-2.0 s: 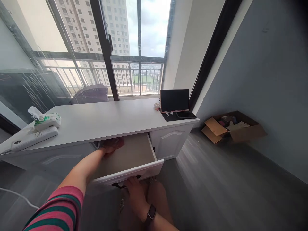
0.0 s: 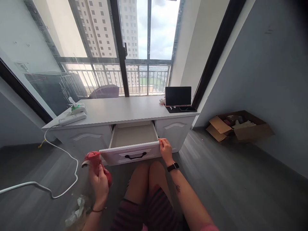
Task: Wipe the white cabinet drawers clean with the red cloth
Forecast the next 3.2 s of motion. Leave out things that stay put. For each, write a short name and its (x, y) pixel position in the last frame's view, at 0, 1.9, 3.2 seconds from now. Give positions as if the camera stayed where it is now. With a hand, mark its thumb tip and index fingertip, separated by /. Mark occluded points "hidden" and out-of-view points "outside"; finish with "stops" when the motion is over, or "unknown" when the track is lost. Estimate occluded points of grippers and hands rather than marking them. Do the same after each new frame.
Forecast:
red cloth: (96, 164) (114, 163) (145, 152)
left hand: (105, 163)/(100, 158) (110, 168)/(119, 166) (140, 160)/(149, 156)

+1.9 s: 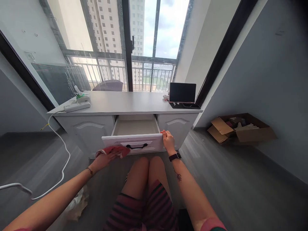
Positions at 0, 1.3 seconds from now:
red cloth: (116, 151) (146, 143)
left hand: (111, 156)/(120, 155) (141, 150)/(150, 147)

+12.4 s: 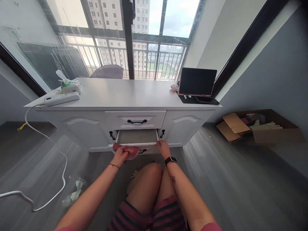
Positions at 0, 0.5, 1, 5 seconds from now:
white drawer with black handle: (139, 147) (138, 148) (137, 147) (139, 131)
right hand: (158, 142)/(157, 142) (158, 142)/(157, 143) (141, 151)/(141, 150) (192, 134)/(194, 125)

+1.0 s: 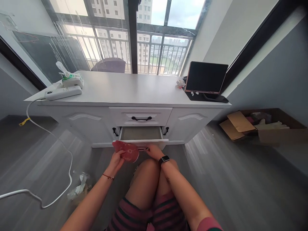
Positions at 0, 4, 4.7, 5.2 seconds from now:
red cloth: (127, 151) hidden (125, 94) (125, 94)
white drawer with black handle: (141, 145) (142, 129) stops
right hand: (145, 149)/(144, 147) (202, 134)/(203, 124) (207, 131)/(203, 121) (214, 120)/(199, 121)

